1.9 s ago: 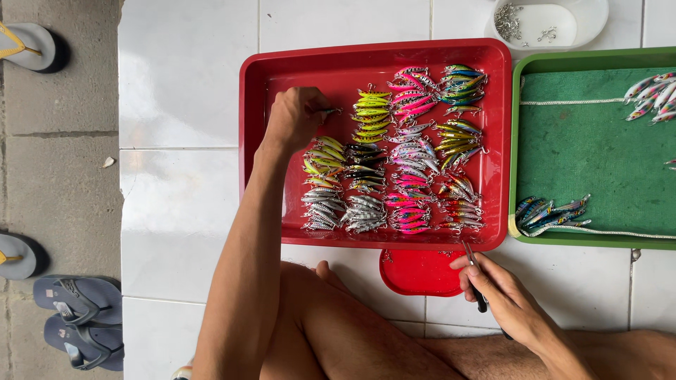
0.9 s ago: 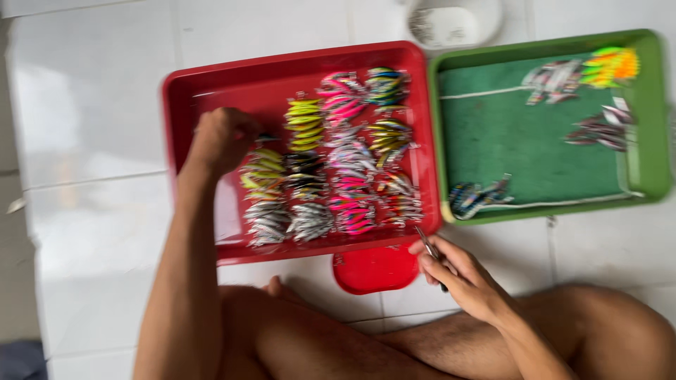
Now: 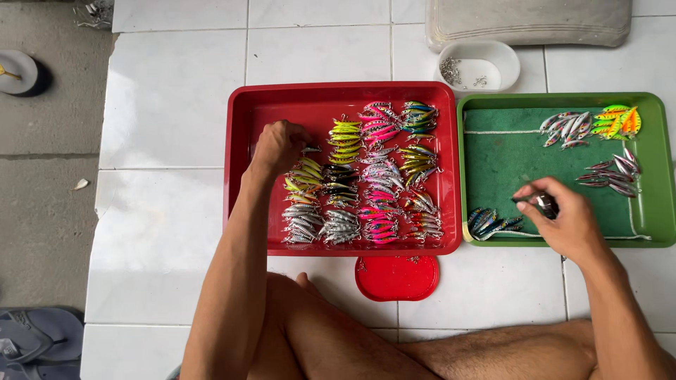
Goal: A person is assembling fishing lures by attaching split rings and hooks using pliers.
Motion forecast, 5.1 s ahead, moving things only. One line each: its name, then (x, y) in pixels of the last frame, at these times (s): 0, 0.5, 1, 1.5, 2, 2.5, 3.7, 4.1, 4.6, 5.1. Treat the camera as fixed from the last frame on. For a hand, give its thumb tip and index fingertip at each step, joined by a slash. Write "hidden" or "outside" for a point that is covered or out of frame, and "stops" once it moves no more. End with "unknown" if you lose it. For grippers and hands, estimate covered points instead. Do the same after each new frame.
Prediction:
metal pliers with black handles: (537, 201) (461, 265) (409, 288) (376, 282) (443, 266) (390, 307) (439, 299) (441, 298) (458, 259) (469, 263)
blue striped fishing lure: hidden (425, 272) (366, 281) hidden hidden hidden (401, 248) (393, 245) (397, 247) (403, 260)
small metal treble hook: hidden hidden hidden hidden hidden hidden (407, 270) (406, 268) (428, 259) (443, 263)
left hand: (304, 143)/(313, 139) (441, 240)/(448, 234) (388, 197)/(392, 197) (391, 209)/(393, 211) (411, 242)/(409, 254) (380, 204)/(381, 222) (402, 255)/(398, 263) (397, 254)/(407, 256) (423, 252)/(426, 232) (443, 256)/(449, 241)
right hand: (518, 209)/(523, 195) (429, 278)/(448, 242) (386, 292)/(393, 280) (370, 288)/(381, 271) (407, 288)/(428, 254) (392, 329)/(382, 295) (447, 327)/(433, 285) (450, 329)/(435, 285) (433, 273)/(436, 256) (445, 275)/(451, 259)

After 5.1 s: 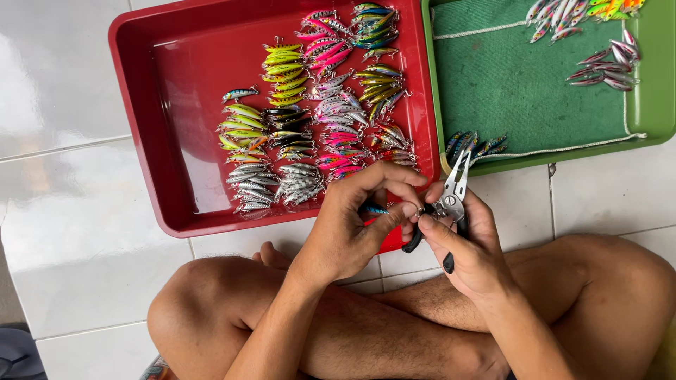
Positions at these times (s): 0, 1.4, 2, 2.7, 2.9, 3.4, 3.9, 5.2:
metal pliers with black handles: (451, 203) (435, 240) (438, 249) (420, 234) (417, 234) (418, 232) (422, 224) (418, 211)
blue striped fishing lure: (374, 210) (372, 197) (378, 201) (378, 199) (378, 198) (380, 198) (382, 187) hidden
small metal treble hook: (419, 210) (415, 197) (423, 198) (420, 197) (419, 197) (420, 195) (415, 181) hidden
left hand: (418, 204)/(424, 184) (412, 196)/(417, 196) (417, 201)/(422, 199) (417, 196)/(418, 200) (417, 197)/(419, 199) (418, 193)/(420, 198) (408, 187)/(410, 178) (396, 207)/(393, 204)
right hand: (423, 221)/(429, 201) (450, 247)/(413, 243) (444, 233)/(420, 257) (431, 226)/(396, 242) (434, 232)/(407, 246) (432, 229)/(398, 241) (432, 213)/(408, 241) (423, 219)/(418, 230)

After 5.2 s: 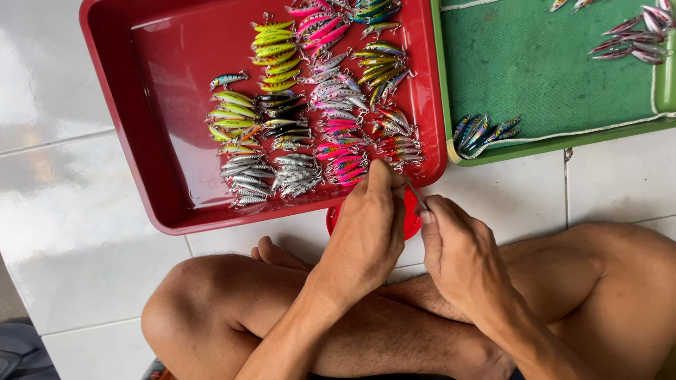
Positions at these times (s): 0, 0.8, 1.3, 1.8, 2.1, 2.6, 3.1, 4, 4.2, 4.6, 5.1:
metal pliers with black handles: (420, 203) (411, 205) (428, 229) (412, 204) (402, 241) (413, 241) (425, 240) (445, 207) (453, 206) (451, 204) (463, 200)
blue striped fishing lure: hidden hidden hidden hidden hidden hidden (364, 202) (371, 194) (375, 193) (375, 193) (390, 197)
small metal treble hook: hidden hidden hidden hidden hidden hidden (392, 228) (406, 204) (410, 205) (412, 202) (430, 212)
left hand: (396, 199)/(394, 197) (393, 202)/(393, 197) (397, 203)/(394, 201) (395, 204)/(399, 197) (357, 179)/(366, 159) (357, 176)/(357, 152) (380, 211)/(377, 176) (394, 196)/(361, 148) (400, 197)/(365, 151) (401, 194)/(367, 153) (428, 219)/(409, 161)
right hand: (427, 211)/(421, 223) (417, 220)/(414, 229) (427, 217)/(425, 253) (414, 210)/(409, 226) (396, 245)/(398, 232) (376, 237)/(380, 246) (415, 253)/(403, 245) (406, 217)/(426, 204) (414, 207)/(435, 203) (412, 208)/(435, 204) (436, 218)/(451, 206)

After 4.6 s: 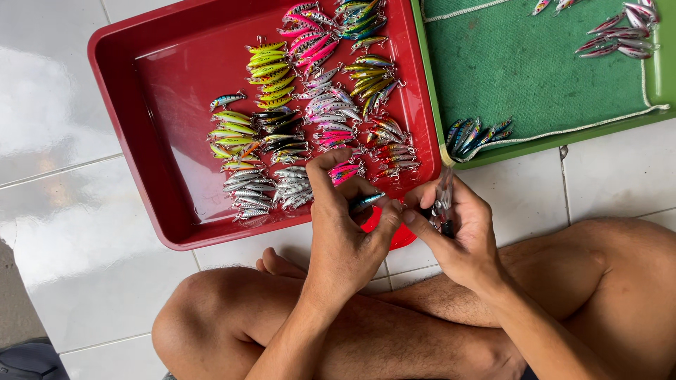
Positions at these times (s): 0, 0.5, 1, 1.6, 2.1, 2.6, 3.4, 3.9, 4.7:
metal pliers with black handles: (443, 209) (452, 204) (428, 236) (421, 256) (411, 238) (416, 247) (419, 246) (463, 201) (411, 214)
blue striped fishing lure: (367, 202) (379, 205) (359, 202) (363, 206) (362, 204) (367, 207) (373, 210) (368, 201) (390, 190)
small metal treble hook: (404, 208) (420, 218) (402, 206) (409, 213) (407, 205) (412, 209) (416, 207) hidden hidden
left hand: (391, 202)/(356, 163) (416, 225)/(396, 169) (401, 211)/(370, 157) (406, 216)/(377, 161) (406, 210)/(367, 170) (407, 212)/(374, 171) (413, 212)/(384, 171) (359, 224)/(361, 200) (396, 204)/(388, 202)
right hand: (405, 214)/(427, 209) (427, 223)/(442, 211) (431, 248)/(405, 247) (432, 249)/(402, 271) (421, 233)/(389, 265) (428, 237)/(390, 273) (428, 239)/(400, 275) (469, 183)/(445, 207) (415, 221)/(412, 244)

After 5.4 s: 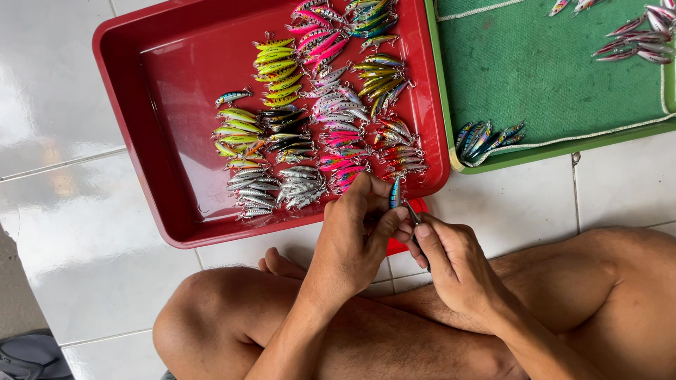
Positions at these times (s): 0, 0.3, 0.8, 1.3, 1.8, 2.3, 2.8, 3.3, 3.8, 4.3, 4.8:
metal pliers with black handles: (416, 220) (414, 219) (435, 249) (418, 220) (431, 255) (423, 243) (394, 242) (358, 234) (408, 246) (479, 210) (473, 230)
blue striped fishing lure: (395, 193) (393, 193) (399, 195) (400, 199) (401, 200) (397, 197) (354, 184) (335, 181) (343, 188) (345, 177) (280, 126)
left hand: (401, 208)/(391, 208) (398, 209)/(389, 209) (400, 209)/(394, 204) (404, 212)/(400, 210) (405, 211)/(402, 210) (404, 211)/(402, 207) (357, 203)/(352, 194) (333, 200)/(332, 177) (335, 204)/(343, 182) (336, 193)/(333, 178) (322, 191)/(326, 177)
right hand: (419, 226)/(404, 245) (418, 225)/(411, 254) (424, 227)/(413, 266) (419, 231)/(423, 242) (422, 229)/(417, 269) (421, 227)/(415, 258) (384, 251)/(395, 243) (359, 235)/(364, 228) (386, 244)/(391, 236) (460, 211)/(469, 201) (454, 232)/(459, 217)

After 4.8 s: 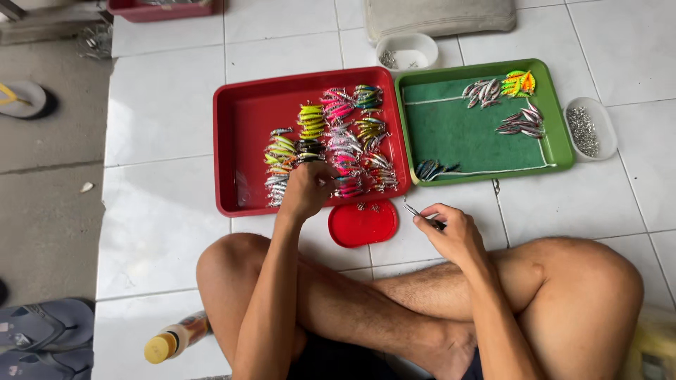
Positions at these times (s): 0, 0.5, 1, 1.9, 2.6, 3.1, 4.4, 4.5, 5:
metal pliers with black handles: (430, 221) (434, 216) (431, 215) (432, 215) (446, 225) (463, 162) (401, 221) (402, 220) (416, 213)
blue striped fishing lure: (312, 149) (281, 125) (283, 133) (285, 131) (281, 132) (284, 126) (285, 118) stops
left hand: (334, 184)/(337, 177) (272, 125)/(280, 124) (272, 130)/(281, 128) (279, 130)/(288, 128) (285, 139)/(290, 129) (290, 132)/(293, 126) (363, 170)/(370, 157) (359, 171)/(369, 163) (384, 193)/(387, 195)
right hand: (417, 218)/(422, 216) (427, 215)/(429, 216) (425, 215)/(427, 218) (422, 214)/(427, 219) (432, 235)/(433, 220) (461, 172)/(454, 162) (394, 230)/(402, 218) (394, 227)/(401, 215) (405, 220)/(411, 214)

